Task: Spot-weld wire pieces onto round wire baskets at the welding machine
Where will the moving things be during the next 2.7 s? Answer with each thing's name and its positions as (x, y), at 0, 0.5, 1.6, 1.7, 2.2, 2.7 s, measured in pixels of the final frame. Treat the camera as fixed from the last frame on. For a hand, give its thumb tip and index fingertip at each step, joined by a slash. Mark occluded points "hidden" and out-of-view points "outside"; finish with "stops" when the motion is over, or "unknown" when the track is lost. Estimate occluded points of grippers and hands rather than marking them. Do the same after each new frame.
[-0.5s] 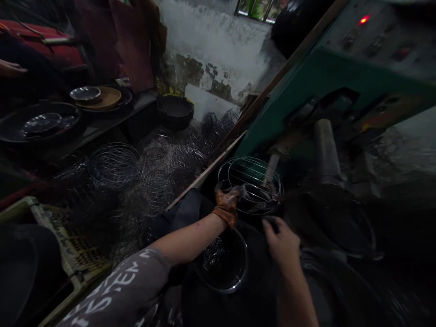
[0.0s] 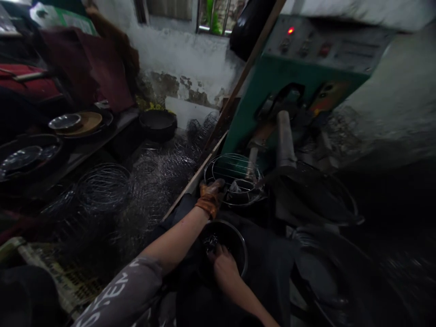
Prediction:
small bent wire piece: hidden hidden (256, 200) (256, 200) (256, 200) (259, 191)
right hand: (212, 259)/(205, 257) (212, 263)/(203, 252) (253, 199)/(250, 201) (253, 199)/(250, 201) (252, 198)/(251, 200) (255, 193)/(253, 194)

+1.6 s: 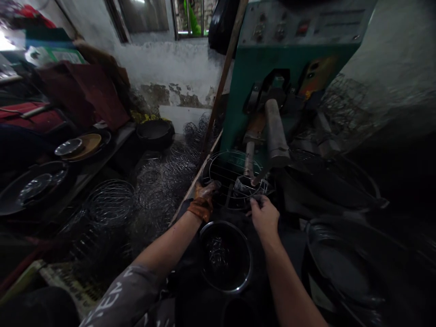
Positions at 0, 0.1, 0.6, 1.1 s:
small bent wire piece: (255, 199) (254, 198) (254, 199) (257, 189)
left hand: (219, 183)/(208, 178) (218, 182)/(207, 178) (221, 180)/(209, 177) (224, 172)/(213, 170)

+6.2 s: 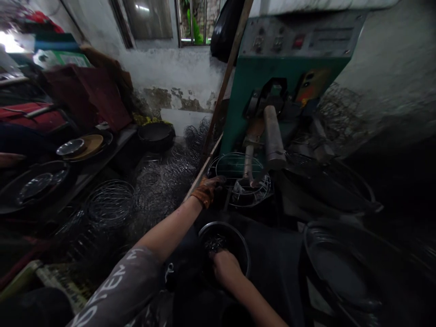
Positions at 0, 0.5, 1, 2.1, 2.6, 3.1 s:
right hand: (216, 266)/(207, 264) (250, 203)/(252, 207) (245, 198)/(246, 202) (216, 271)/(209, 270) (221, 270)/(211, 267) (211, 290)/(208, 287)

